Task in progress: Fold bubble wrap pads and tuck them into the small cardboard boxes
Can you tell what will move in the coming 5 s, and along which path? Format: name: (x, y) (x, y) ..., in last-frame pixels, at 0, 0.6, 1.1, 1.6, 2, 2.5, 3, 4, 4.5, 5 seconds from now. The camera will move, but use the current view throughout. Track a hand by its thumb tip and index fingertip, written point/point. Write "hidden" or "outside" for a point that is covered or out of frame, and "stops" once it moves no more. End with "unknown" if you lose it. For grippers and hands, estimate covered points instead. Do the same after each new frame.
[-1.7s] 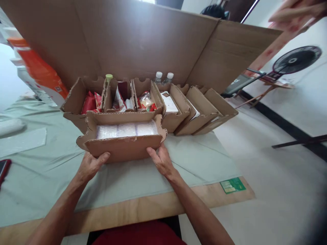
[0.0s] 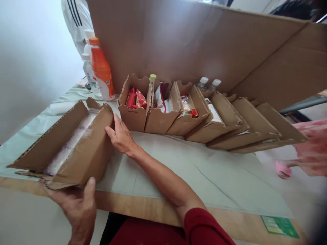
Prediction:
cardboard box with white and purple packs: (71, 146) (97, 109) (106, 99) (105, 104) stops
cardboard box with flat red snack packets: (276, 129) (276, 129) (276, 129) (276, 129) (276, 129) (276, 129) (276, 129) (276, 129) (276, 129) (269, 136)
large bubble wrap sheet: (73, 143) (101, 105) (112, 93) (111, 92) (111, 92) (111, 92) (111, 92) (111, 92) hidden hidden
left hand: (96, 175)/(43, 170) (113, 135)/(84, 125) (122, 122)/(98, 112) (136, 151)/(123, 138) (177, 222)/(188, 219) (185, 225)/(193, 211) (180, 243)/(191, 236) outside (144, 201)/(145, 192) unknown
right hand: (103, 128)/(110, 112) (119, 132)/(116, 128) (124, 131)/(119, 132) (133, 123)/(129, 125) (183, 121)/(182, 120) (207, 136)/(207, 133) (204, 143)/(204, 140) (211, 163)/(209, 163) (276, 157)/(280, 152) (260, 151)/(252, 149)

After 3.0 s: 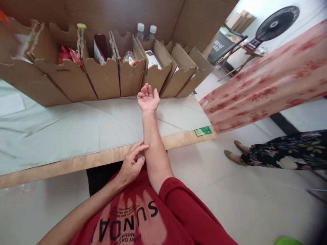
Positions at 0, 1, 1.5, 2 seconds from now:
left hand: (143, 158)/(149, 151) (158, 192)/(164, 191) (113, 148)/(114, 143) unknown
right hand: (153, 89)/(150, 85) (157, 100)/(155, 101) (201, 85)/(204, 82) (193, 86)/(191, 88)

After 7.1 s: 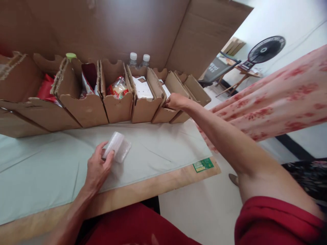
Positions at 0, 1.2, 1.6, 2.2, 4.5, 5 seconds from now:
cardboard box with white carton: (145, 95) (145, 95) (145, 95) (142, 99) (143, 107) (143, 107)
small bubble wrap pad: (117, 147) (106, 147) (101, 145) (100, 143) (77, 140) (84, 141)
small bubble wrap pad: hidden (130, 153) (125, 153) (124, 152) (104, 144) (113, 144)
left hand: (113, 150)/(108, 143) (121, 161)/(124, 160) (116, 160)/(116, 150) (119, 159)/(108, 145) (95, 154)/(89, 142) (99, 157)/(96, 145)
right hand: (169, 90)/(173, 102) (144, 106)/(145, 107) unknown

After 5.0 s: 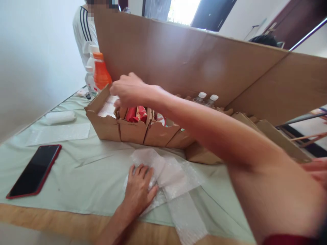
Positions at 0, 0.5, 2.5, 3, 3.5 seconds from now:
cardboard box with flat red snack packets: (276, 140) (276, 140) (276, 140) (276, 140) (288, 177)
large bubble wrap sheet: (109, 107) (115, 77) (74, 125) hidden hidden
small bubble wrap pad: (143, 162) (144, 161) (71, 126) hidden hidden
small bubble wrap pad: (171, 176) (169, 177) (73, 123) hidden hidden
left hand: (153, 184)/(153, 170) (149, 179)/(151, 172) (78, 146)/(74, 132) unknown
right hand: (112, 109)/(126, 110) (155, 61)/(147, 79) (127, 191)/(125, 188) (263, 195)/(258, 180) (302, 191)/(296, 193)

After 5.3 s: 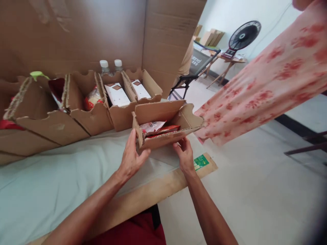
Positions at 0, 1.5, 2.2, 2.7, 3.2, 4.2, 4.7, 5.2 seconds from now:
cardboard box with flat red snack packets: (165, 128) (157, 119) stops
large bubble wrap sheet: hidden outside (59, 219) (71, 194) (79, 184) (84, 187) (86, 181) (92, 176)
right hand: (172, 142)/(177, 133) outside/(17, 187) (82, 198)/(94, 173) (112, 187)/(98, 184) (110, 161)/(114, 156) (127, 197)/(114, 194) (114, 180)/(113, 177) (118, 170)/(119, 156)

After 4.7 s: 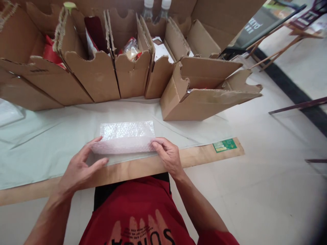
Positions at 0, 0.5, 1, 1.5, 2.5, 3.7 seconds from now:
large bubble wrap sheet: (126, 138) (127, 136) (128, 138) (127, 136) (127, 130) (127, 137)
left hand: (103, 158)/(99, 140) (109, 137)/(104, 133) (105, 137)/(100, 137) (117, 134)/(123, 122) (119, 145)/(120, 134) (117, 150)/(115, 142)
right hand: (153, 142)/(150, 140) (151, 136)/(152, 123) (149, 134)/(150, 127) (139, 154)/(134, 147) (140, 144)/(137, 131) (131, 143)/(128, 136)

